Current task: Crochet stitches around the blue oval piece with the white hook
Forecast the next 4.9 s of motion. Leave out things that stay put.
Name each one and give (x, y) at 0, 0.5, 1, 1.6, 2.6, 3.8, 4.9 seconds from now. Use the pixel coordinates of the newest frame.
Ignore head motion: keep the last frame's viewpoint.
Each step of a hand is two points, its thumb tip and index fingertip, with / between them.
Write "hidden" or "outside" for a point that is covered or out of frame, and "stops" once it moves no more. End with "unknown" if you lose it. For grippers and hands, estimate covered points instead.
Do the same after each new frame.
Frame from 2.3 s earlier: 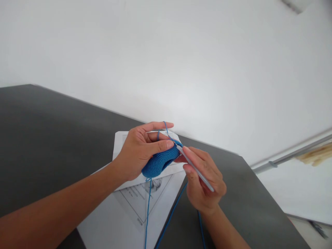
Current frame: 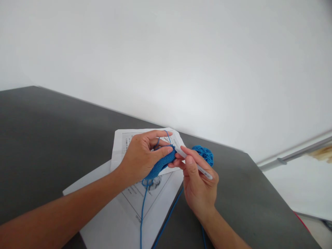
blue crocheted oval piece: (161, 163) (161, 162) (158, 167) (163, 158) (154, 168) (144, 175) (148, 175)
white crochet hook: (190, 160) (183, 169) (194, 170) (184, 174) (197, 173) (206, 174) (195, 161)
left hand: (176, 147)/(174, 136) (179, 145)/(173, 128) (176, 149)/(166, 122) (168, 147)/(161, 117) (172, 150)/(167, 122) (167, 162)/(173, 142) (170, 159)/(174, 141)
right hand: (187, 157)/(183, 147) (178, 165)/(177, 152) (184, 170)/(182, 155) (176, 172)/(175, 157) (188, 173)/(186, 159) (198, 173)/(191, 165) (201, 154)/(190, 158)

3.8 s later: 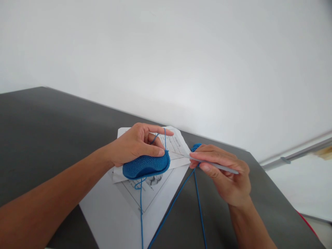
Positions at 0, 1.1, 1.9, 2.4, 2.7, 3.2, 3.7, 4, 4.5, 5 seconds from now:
blue crocheted oval piece: (147, 165) (151, 165) (159, 163) (157, 165) (156, 166) (154, 165) (156, 159) (159, 153) (166, 153) (161, 159)
white crochet hook: (206, 163) (196, 153) (190, 152) (190, 153) (195, 155) (197, 157) (197, 156) (193, 157) (186, 163) (186, 166)
left hand: (168, 153)/(174, 136) (171, 150)/(176, 135) (173, 144)/(170, 130) (173, 142)/(167, 125) (171, 147)/(167, 124) (167, 144)/(165, 126) (164, 142)/(162, 121) (162, 139)/(162, 120) (169, 143)/(169, 124) (179, 143)/(171, 125)
right hand: (199, 163)/(192, 154) (202, 146)/(191, 150) (182, 152)/(183, 141) (185, 154)/(182, 143) (189, 154)/(184, 146) (192, 153)/(186, 147) (191, 153)/(185, 147) (185, 153)/(180, 146) (177, 157)/(172, 147) (178, 161)/(173, 146)

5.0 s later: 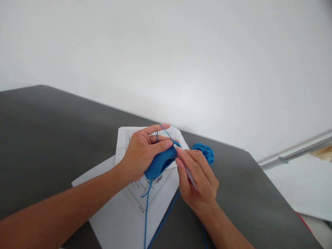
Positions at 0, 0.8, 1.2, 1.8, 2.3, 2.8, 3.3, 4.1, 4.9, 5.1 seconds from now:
blue crocheted oval piece: (161, 160) (154, 156) (153, 154) (151, 157) (160, 157) (159, 158) (159, 159) (151, 163) (145, 166) (145, 167)
white crochet hook: (185, 167) (183, 159) (179, 158) (195, 168) (186, 153) (180, 161) (183, 166) (201, 161) (201, 163) (202, 164)
left hand: (179, 145)/(171, 127) (171, 142)/(166, 122) (167, 144)/(167, 126) (166, 148)/(170, 136) (172, 145)/(173, 129) (173, 144)/(165, 124) (178, 143)/(175, 128) (172, 150)/(174, 138) (166, 156)/(171, 149) (166, 157)/(171, 151)
right hand: (178, 162)/(173, 149) (182, 165)/(176, 156) (184, 170)/(176, 161) (187, 167)/(181, 161) (190, 149)/(182, 145) (175, 160)/(171, 144) (176, 166)/(176, 149) (194, 162)/(190, 153) (195, 165)/(190, 160) (196, 166)/(191, 159)

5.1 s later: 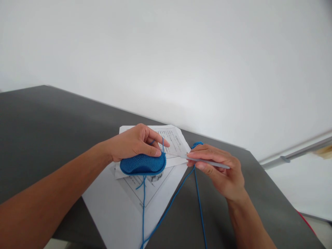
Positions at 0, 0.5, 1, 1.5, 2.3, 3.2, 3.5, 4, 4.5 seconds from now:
blue crocheted oval piece: (143, 164) (150, 160) (158, 162) (168, 158) (163, 161) (162, 159) (165, 154) (165, 155) (160, 160)
white crochet hook: (200, 160) (193, 149) (185, 152) (193, 150) (197, 155) (203, 158) (201, 158) (191, 157) (188, 167)
left hand: (164, 154)/(170, 148) (170, 150)/(170, 145) (175, 147)/(173, 140) (178, 144)/(175, 138) (177, 143)/(172, 133) (169, 141)/(167, 132) (167, 140)/(166, 127) (172, 143)/(170, 129) (181, 140)/(175, 129)
right hand: (194, 163)/(188, 156) (203, 144)/(191, 147) (179, 152)/(177, 142) (184, 148)/(187, 141) (186, 151)/(185, 147) (191, 153)/(189, 150) (189, 153)/(187, 150) (182, 152)/(180, 148) (181, 158)/(178, 151)

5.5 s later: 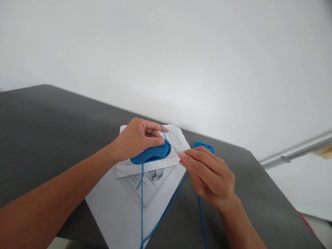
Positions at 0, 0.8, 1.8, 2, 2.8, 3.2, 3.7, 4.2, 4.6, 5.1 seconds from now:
blue crocheted oval piece: (151, 153) (161, 154) (156, 157) (152, 158) (146, 160) (148, 161) (157, 160) (161, 156) (158, 159) (158, 161)
white crochet hook: (182, 156) (190, 150) (201, 157) (204, 157) (203, 160) (202, 153) (192, 152) (194, 149) (194, 151) (198, 155)
left hand: (168, 141)/(170, 133) (174, 142)/(173, 128) (174, 146)/(175, 136) (170, 147)/(174, 139) (166, 153)/(167, 150) (168, 153)/(168, 151) (176, 152)/(171, 146) (176, 147)/(175, 137) (177, 145)/(173, 132) (174, 148)/(172, 132)
right hand: (187, 163)/(176, 157) (186, 147)/(183, 142) (191, 158)/(190, 148) (194, 158)/(192, 149) (194, 162)/(190, 154) (204, 151)/(196, 147) (191, 148)/(187, 143) (193, 144)/(188, 140) (191, 147)/(188, 141) (191, 155)/(187, 147)

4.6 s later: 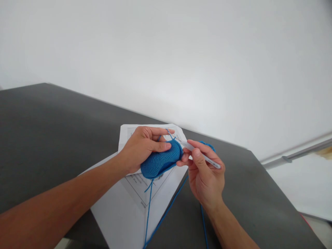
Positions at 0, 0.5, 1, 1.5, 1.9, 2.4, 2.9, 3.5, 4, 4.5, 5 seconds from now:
blue crocheted oval piece: (161, 160) (161, 162) (160, 162) (164, 157) (167, 156) (166, 154) (163, 157) (159, 154) (157, 154) (161, 154) (164, 158)
white crochet hook: (198, 153) (202, 157) (207, 160) (203, 159) (191, 157) (193, 156) (194, 166) (194, 165) (205, 161) (192, 152) (190, 153)
left hand: (180, 147)/(176, 133) (177, 150)/(175, 133) (175, 149)/(173, 133) (172, 145)/(172, 129) (172, 145)/(176, 131) (177, 142)/(175, 129) (182, 146)/(177, 131) (172, 145)/(172, 134) (171, 146)/(170, 142) (173, 145)/(174, 137) (173, 143)/(168, 121)
right hand: (195, 149)/(191, 142) (194, 157)/(190, 149) (195, 158)/(191, 152) (191, 157)/(189, 149) (180, 154)/(177, 144) (182, 154)/(182, 144) (183, 162)/(184, 151) (190, 165)/(183, 156) (194, 161)/(192, 154) (189, 146)/(183, 143) (182, 149)/(180, 144)

